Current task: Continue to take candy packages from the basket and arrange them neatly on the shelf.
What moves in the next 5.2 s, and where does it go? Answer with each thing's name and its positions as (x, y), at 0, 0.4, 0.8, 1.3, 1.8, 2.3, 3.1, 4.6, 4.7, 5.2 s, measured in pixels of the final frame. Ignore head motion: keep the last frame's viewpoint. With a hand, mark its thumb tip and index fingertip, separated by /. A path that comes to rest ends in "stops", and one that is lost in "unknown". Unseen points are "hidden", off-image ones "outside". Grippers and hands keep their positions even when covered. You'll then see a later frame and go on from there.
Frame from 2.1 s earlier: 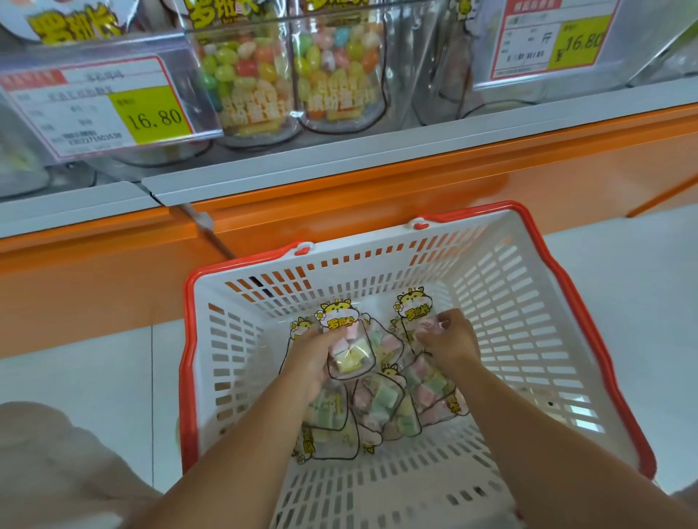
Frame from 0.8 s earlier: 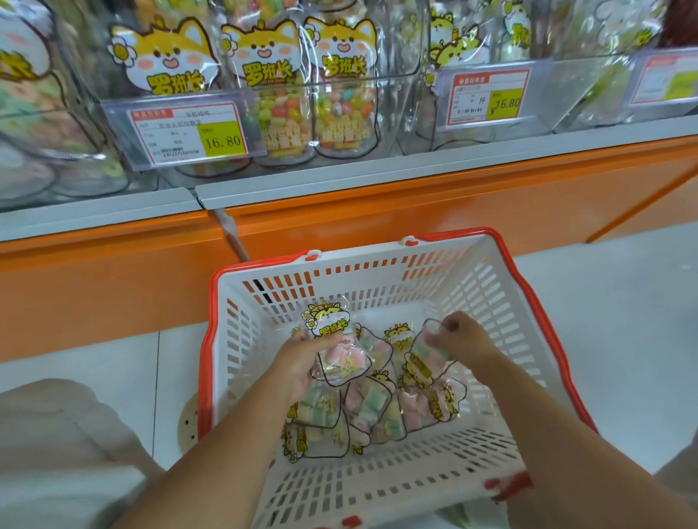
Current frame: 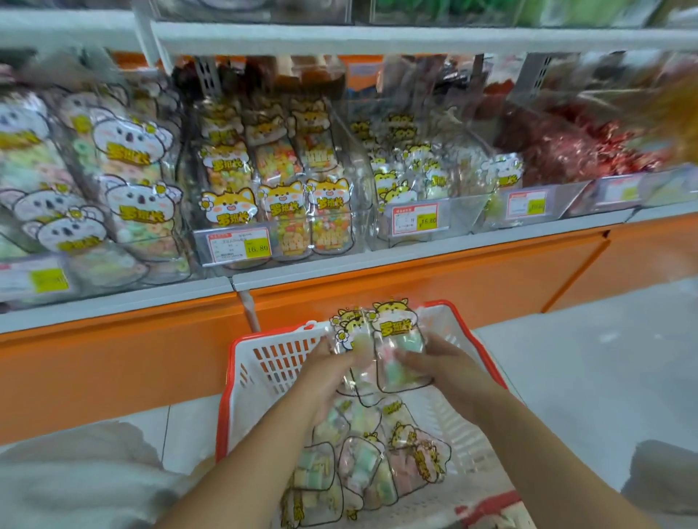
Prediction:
yellow and pink marshmallow packet: (347, 354) (384, 231) hidden hidden hidden (361, 138) (359, 151) (364, 114) stops
pink marshmallow packet: (361, 351) (398, 237) (363, 157) (364, 164) (368, 166) (449, 117) (440, 181) hidden hidden hidden
green and pink marshmallow packet: (399, 346) (440, 227) (452, 150) (438, 182) (436, 183) (443, 180) hidden hidden hidden hidden
left hand: (375, 343)/(336, 323) (405, 207)/(380, 208) (380, 126)/(343, 131) (372, 148)/(358, 149) (378, 152)/(364, 150) (376, 123)/(369, 121) (371, 138)/(366, 134) (378, 144)/(355, 122) (380, 147)/(355, 127) (379, 149)/(357, 129)
right hand: (396, 356)/(395, 344) (438, 227)/(432, 217) (456, 159)/(472, 138) (429, 191)/(420, 144) (435, 186)/(438, 147) (465, 119)/(475, 99) (452, 184)/(435, 175) (366, 108)/(369, 106) (363, 113)/(364, 108) (362, 138)/(367, 100)

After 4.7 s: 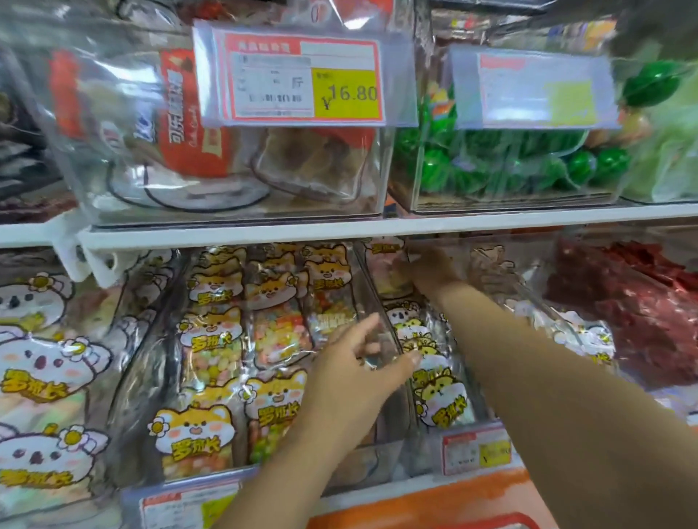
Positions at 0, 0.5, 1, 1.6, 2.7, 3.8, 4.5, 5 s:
yellow and pink marshmallow packet: (388, 267) (387, 264) (387, 253) stops
left hand: (420, 344)/(383, 300) (419, 347)/(386, 303) outside outside outside outside outside outside
right hand: (391, 260)/(392, 253) (390, 293)/(396, 246) outside outside outside outside outside outside

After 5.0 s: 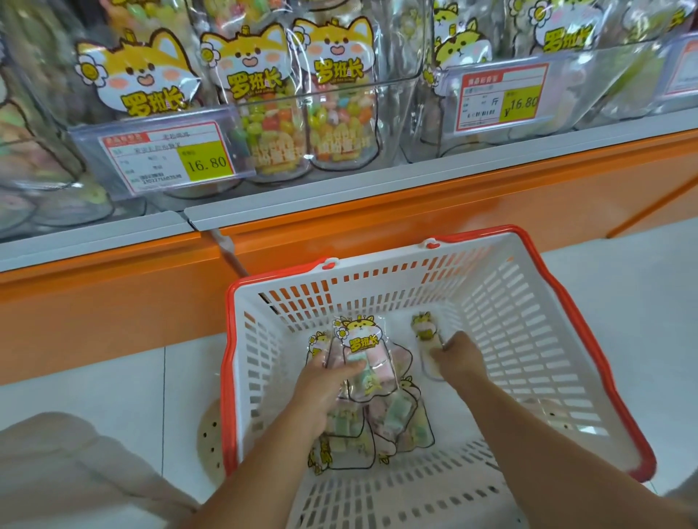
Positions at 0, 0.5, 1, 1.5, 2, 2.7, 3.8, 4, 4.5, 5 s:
pink and white marshmallow packet: (345, 360) (353, 344) (374, 310) outside outside outside outside outside stops
green and pink marshmallow packet: (368, 357) (379, 355) (431, 367) hidden hidden hidden hidden hidden hidden hidden
pale yellow marshmallow packet: (430, 346) (464, 340) (456, 339) outside outside outside stops
green marshmallow packet: hidden hidden hidden hidden hidden hidden hidden hidden (377, 385) (362, 361)
left hand: (369, 356)/(343, 343) (380, 346)/(349, 326) (395, 296)/(368, 280) outside outside outside outside outside (380, 293)/(381, 258) (355, 364)/(340, 348)
right hand: (434, 349)/(445, 353) (457, 337)/(448, 329) (438, 328)/(429, 309) outside outside outside outside outside (509, 242)/(499, 236) (392, 381)/(444, 367)

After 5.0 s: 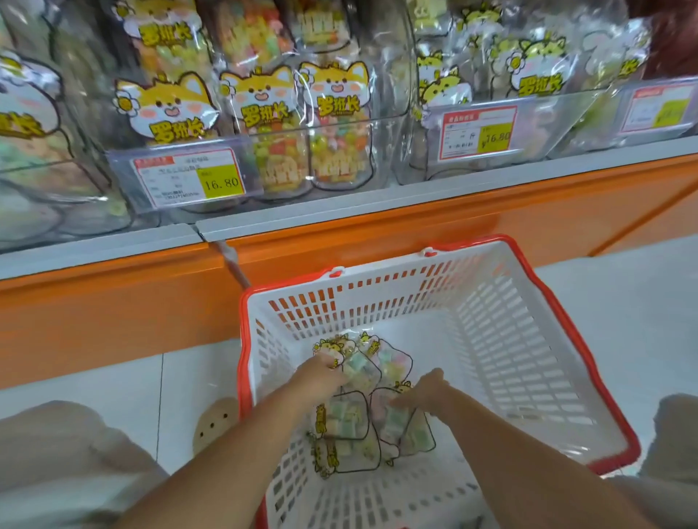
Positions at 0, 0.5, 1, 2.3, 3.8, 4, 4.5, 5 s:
green marshmallow packet: (354, 369) (351, 374) (374, 348) (440, 115) outside outside outside outside
pastel marshmallow packets: (393, 413) (411, 387) (423, 343) (592, 132) outside outside outside outside
left hand: (348, 372)/(334, 358) (375, 372)/(353, 350) (393, 349)/(369, 322) (420, 141)/(406, 140) (449, 60)/outside (437, 59)/outside (437, 55)/outside (434, 63)/outside
right hand: (383, 390)/(433, 378) (416, 370)/(429, 369) (427, 339)/(419, 309) (552, 133)/(509, 132) outside outside outside outside

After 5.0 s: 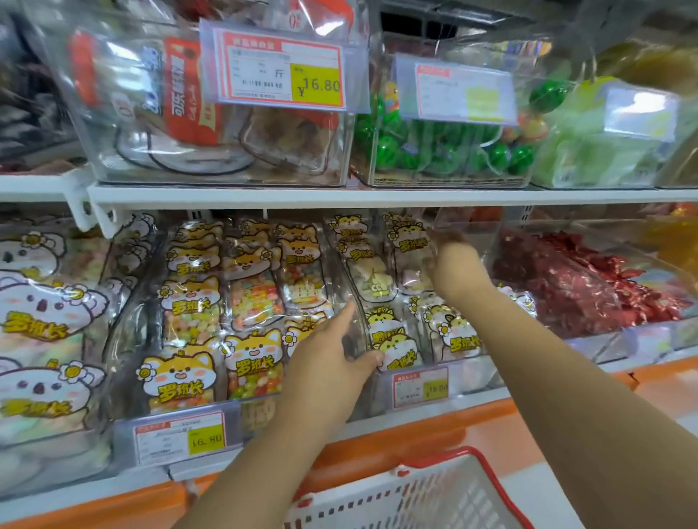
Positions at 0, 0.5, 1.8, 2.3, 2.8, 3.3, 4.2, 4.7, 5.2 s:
yellow and pink marshmallow packet: hidden outside outside outside outside (351, 467) (433, 284) (391, 312) (394, 331)
green and pink marshmallow packets: hidden outside outside outside outside (515, 434) (415, 286) (380, 295) (380, 293)
left hand: (385, 344)/(350, 283) outside/(340, 526) outside outside outside (373, 440)/(365, 404) (353, 311)/(341, 283) (342, 318)/(334, 278) (358, 328)/(353, 290)
right hand: (433, 260)/(429, 237) (473, 524)/(450, 508) outside outside outside (502, 424)/(482, 397) (423, 297)/(458, 254) (389, 308)/(422, 251) (390, 336)/(404, 270)

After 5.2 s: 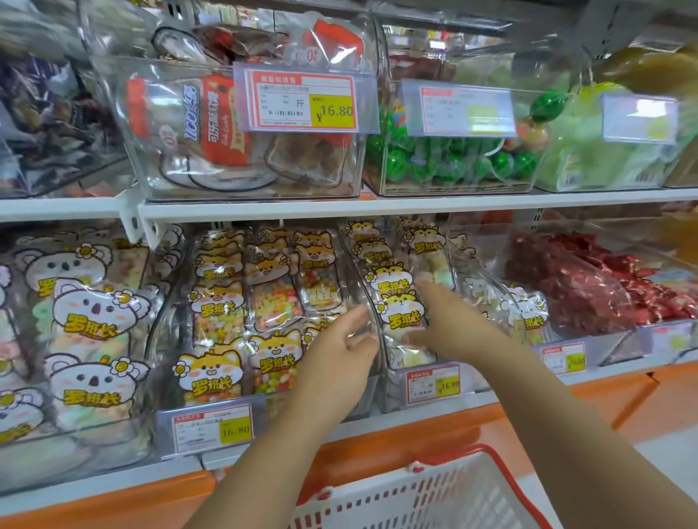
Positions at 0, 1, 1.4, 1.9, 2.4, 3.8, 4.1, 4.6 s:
green and yellow marshmallow packet: outside outside outside outside outside outside (394, 476) (358, 339)
pink marshmallow packet: outside outside outside outside outside outside (434, 499) (404, 347)
pink and yellow marshmallow packet: hidden outside outside outside outside outside (506, 511) (496, 317)
left hand: (372, 328)/(366, 292) outside outside outside outside outside (445, 479)/(430, 464) (402, 324)/(353, 316)
right hand: (402, 335)/(414, 273) outside outside outside outside outside (481, 489)/(479, 479) (489, 307)/(506, 291)

